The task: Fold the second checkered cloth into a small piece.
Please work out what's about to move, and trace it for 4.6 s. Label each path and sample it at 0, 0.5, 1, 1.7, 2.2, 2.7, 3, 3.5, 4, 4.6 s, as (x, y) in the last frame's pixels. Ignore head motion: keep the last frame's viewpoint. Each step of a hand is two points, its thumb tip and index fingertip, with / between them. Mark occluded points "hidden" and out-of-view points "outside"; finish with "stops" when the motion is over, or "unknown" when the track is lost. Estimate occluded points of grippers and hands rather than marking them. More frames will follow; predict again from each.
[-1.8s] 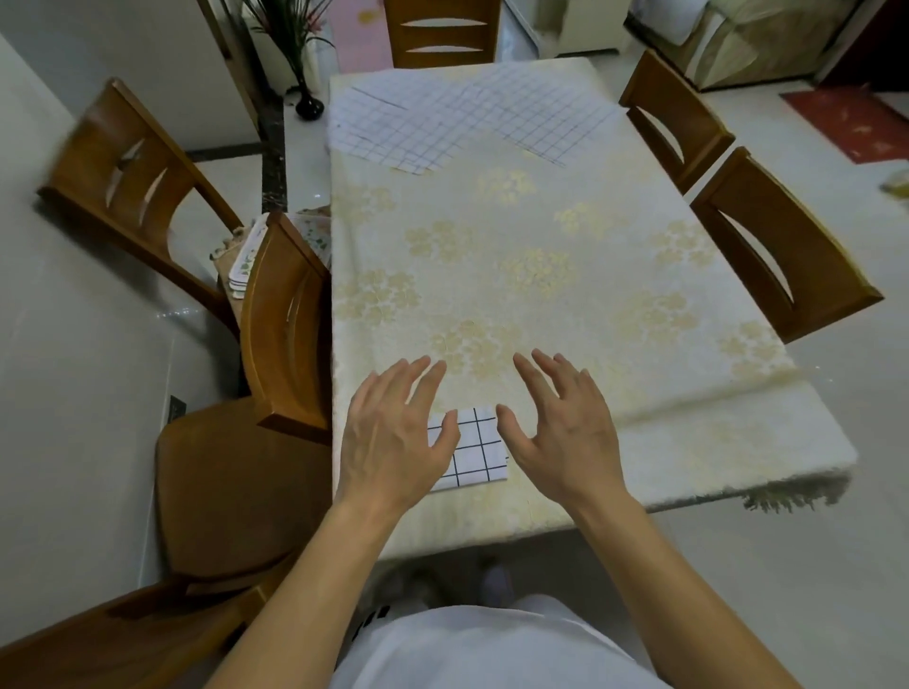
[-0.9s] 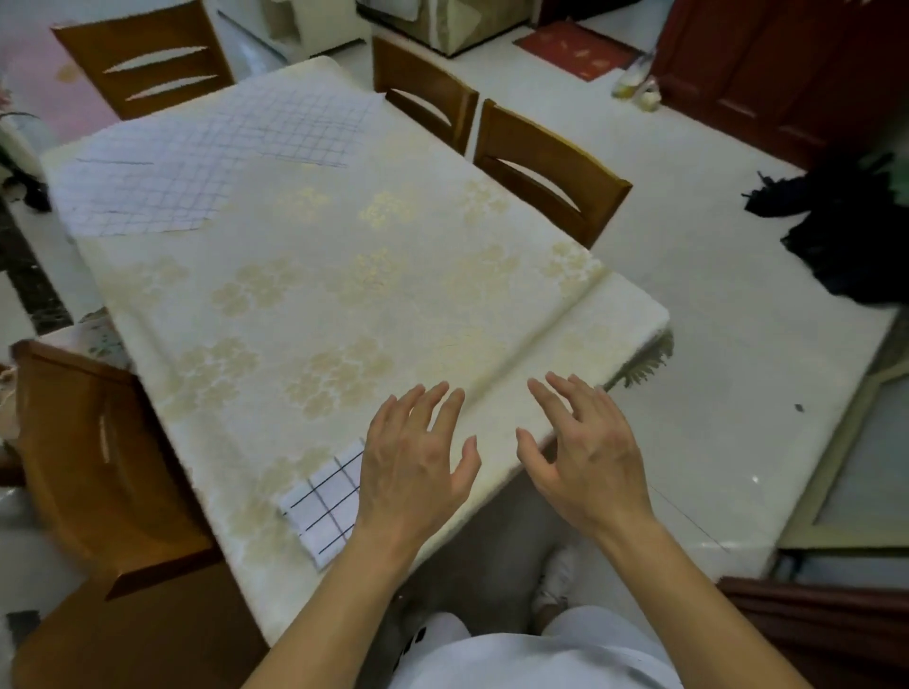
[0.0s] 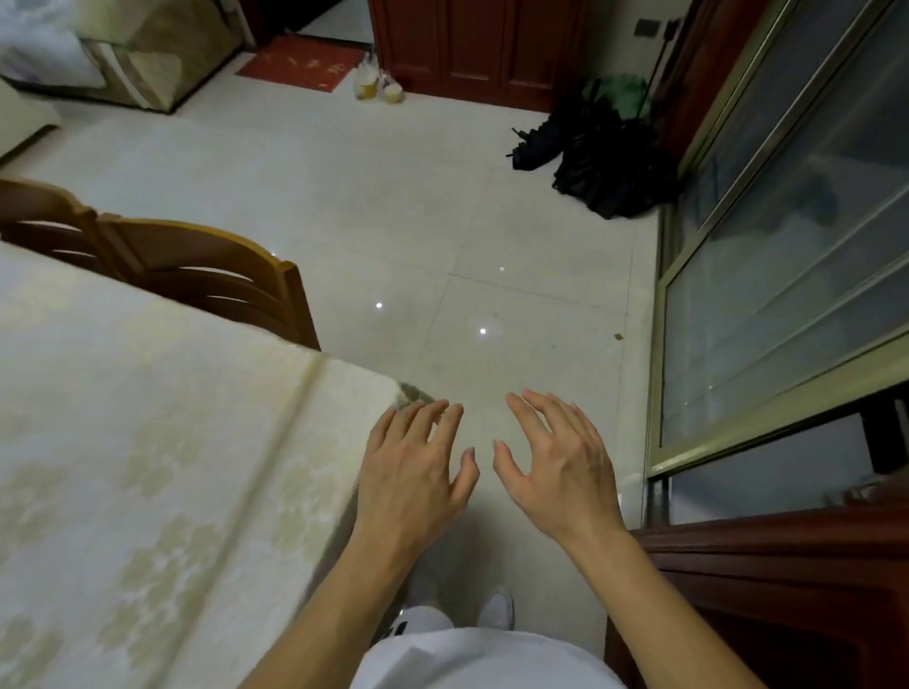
left hand: (470, 448)/(451, 414) (483, 302)/(470, 282) (442, 190)/(429, 183) (421, 99)/(404, 103) (311, 104)/(292, 112) (159, 93)/(138, 96) (120, 90)/(101, 94) (40, 65)/(24, 74) outside outside
right hand: (502, 444)/(516, 404) (510, 294)/(522, 278) (470, 181)/(479, 173) (441, 88)/(439, 88) (320, 90)/(314, 92) (178, 74)/(172, 74) (130, 68)/(127, 72) (41, 45)/(38, 55) outside outside

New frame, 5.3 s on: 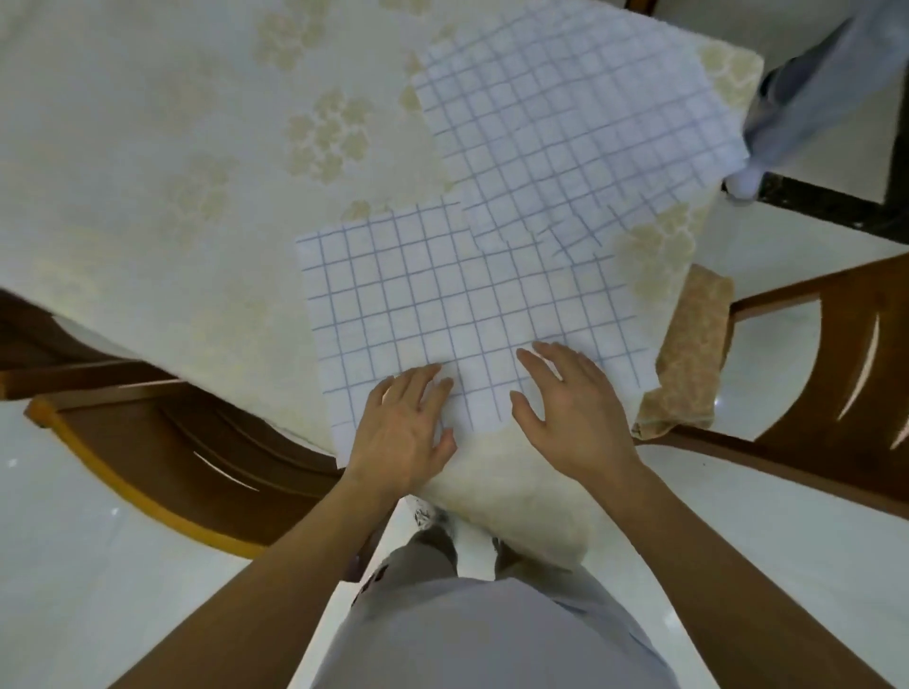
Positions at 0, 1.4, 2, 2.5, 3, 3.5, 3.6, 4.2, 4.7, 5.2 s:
white checkered cloth: (473, 321) (473, 321) (467, 367) (455, 337) (457, 334) (459, 321) (459, 320) (452, 331) (453, 331) (442, 337)
left hand: (450, 437)/(441, 388) (428, 445)/(449, 391) (408, 497)/(432, 441) (375, 385)/(386, 355) (373, 291)/(385, 279) (384, 287)/(383, 256) (396, 306)/(393, 271) (386, 336)/(374, 300) (377, 340)/(361, 301) (373, 349)/(356, 312)
right hand: (520, 394)/(526, 357) (546, 415)/(513, 379) (585, 460)/(542, 428) (557, 342)/(533, 326) (526, 270)/(515, 266) (536, 247)/(541, 208) (535, 269)/(547, 229) (504, 287)/(518, 248) (490, 290)/(506, 247) (504, 297)/(525, 249)

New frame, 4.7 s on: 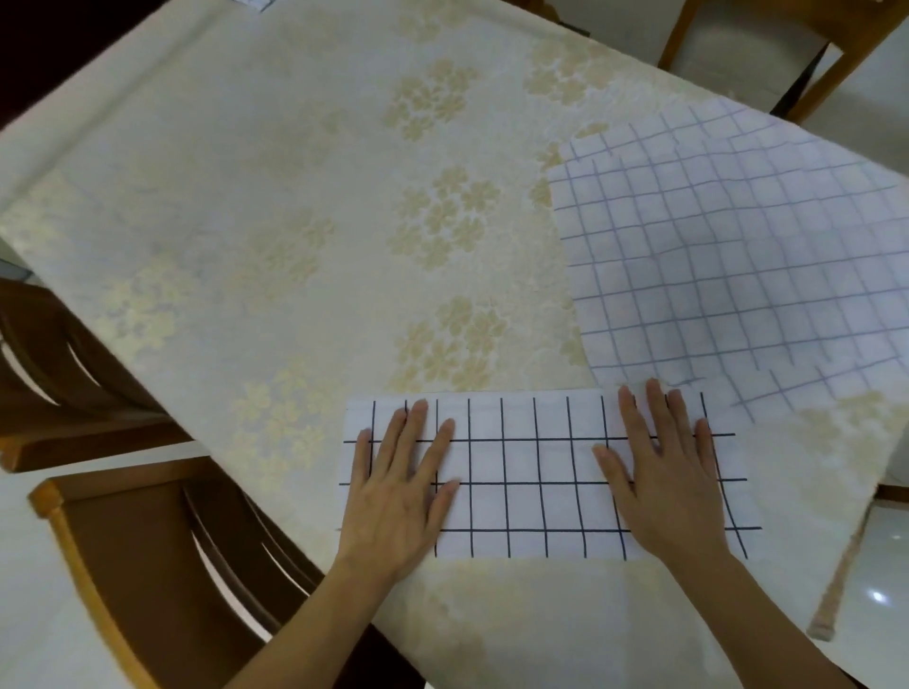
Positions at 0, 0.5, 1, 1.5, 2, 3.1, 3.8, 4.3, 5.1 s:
white checkered cloth: (540, 477) (529, 481) (516, 491) (506, 502) (506, 503) (513, 513) (563, 509) (576, 509) (642, 544)
left hand: (451, 480)/(441, 424) (443, 490)/(431, 433) (426, 507)/(411, 447) (424, 517)/(410, 456) (434, 517)/(416, 452) (545, 521)/(570, 468) (675, 462)/(704, 455) (697, 459)/(701, 468) (736, 444)/(786, 455)
right hand: (605, 450)/(632, 395) (621, 462)/(657, 405) (602, 467)/(635, 409) (584, 476)/(613, 413) (584, 480)/(615, 412) (656, 524)/(692, 463) (695, 521)/(731, 489) (695, 504)/(701, 484) (816, 557)/(827, 529)

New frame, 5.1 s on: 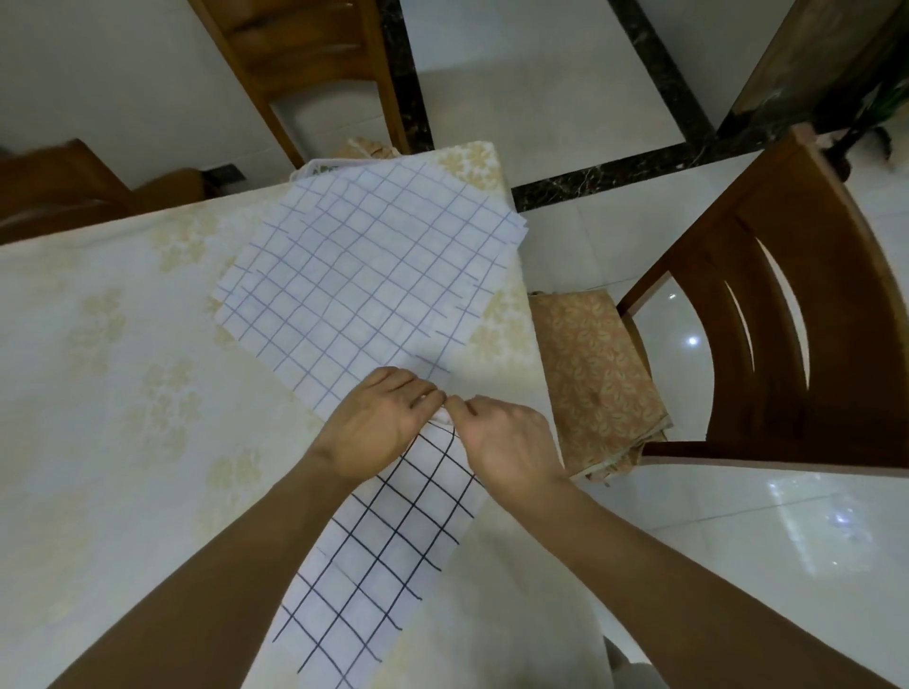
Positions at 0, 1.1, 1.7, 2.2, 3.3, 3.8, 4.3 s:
white checkered cloth: (384, 537) (337, 582) (338, 583) (351, 595) (341, 584) (340, 597) (352, 595)
left hand: (405, 416)/(433, 397) (251, 633)/(285, 608) (261, 651)/(283, 620) (360, 534)/(370, 481) (327, 616)/(328, 554) (331, 609)/(332, 541) (372, 557)/(380, 491)
right hand: (486, 442)/(469, 425) (321, 678)/(309, 627) outside/(312, 646) (360, 556)/(408, 505) (314, 656)/(370, 581) (339, 637)/(392, 573) (366, 569)/(417, 509)

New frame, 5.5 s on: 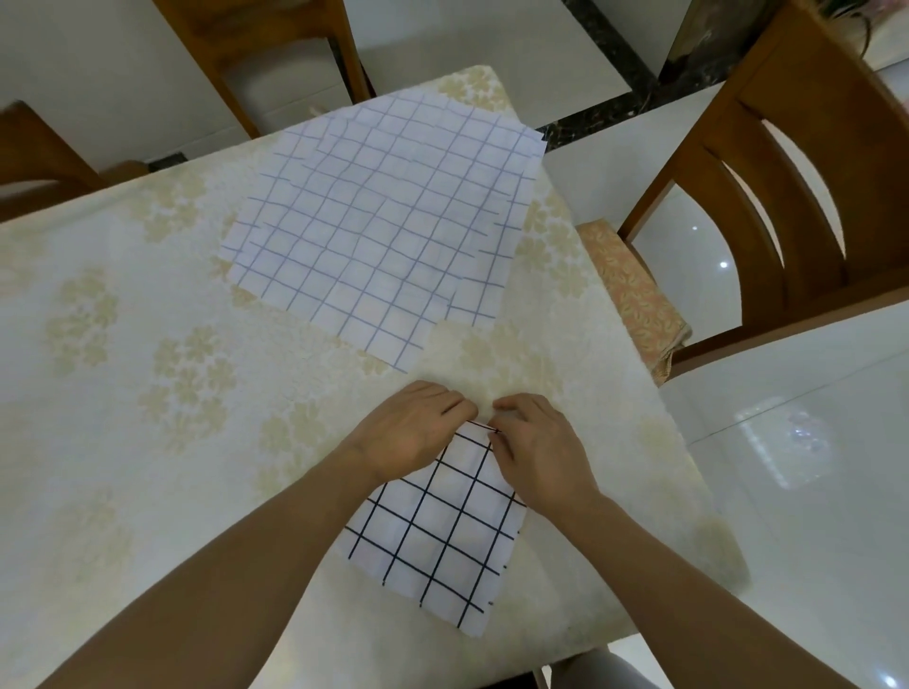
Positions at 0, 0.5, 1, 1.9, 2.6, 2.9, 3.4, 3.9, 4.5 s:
white checkered cloth: (440, 511) (467, 431) (450, 456) (457, 458) (463, 461) stops
left hand: (436, 430)/(469, 416) (423, 386)/(466, 346) (393, 460)/(440, 422) (430, 448)/(441, 423) (457, 462)/(457, 406) (450, 460)/(443, 399) (446, 457)/(437, 397) (403, 440)/(386, 422) (394, 443)/(383, 440)
right hand: (498, 439)/(496, 434) (524, 388)/(514, 385) (496, 479)/(464, 429) (480, 467)/(493, 431) (457, 466)/(494, 404) (463, 474)/(496, 408) (483, 481)/(524, 416) (532, 469)/(560, 447) (531, 455)/(539, 463)

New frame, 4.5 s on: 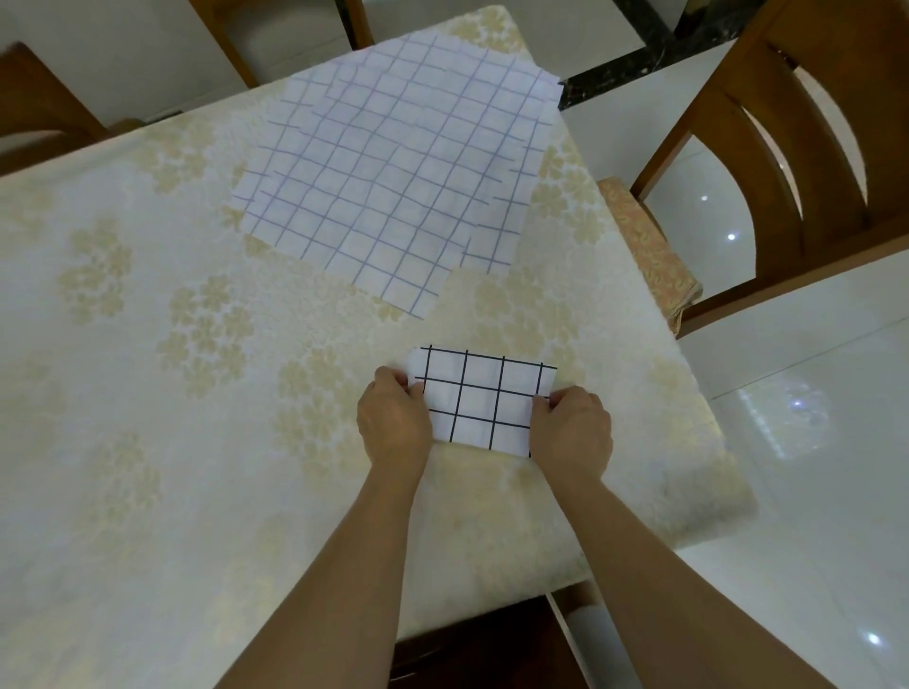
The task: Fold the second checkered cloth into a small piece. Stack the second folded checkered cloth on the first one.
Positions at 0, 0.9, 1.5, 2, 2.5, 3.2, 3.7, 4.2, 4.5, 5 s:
white checkered cloth: (481, 402) (461, 441) (424, 556) outside outside outside outside outside outside outside
left hand: (412, 385)/(400, 383) (374, 443)/(396, 451) (299, 645)/(353, 662) outside outside outside outside outside outside outside
right hand: (546, 396)/(553, 405) (527, 375)/(535, 407) (456, 432)/(468, 461) outside outside outside outside outside outside outside

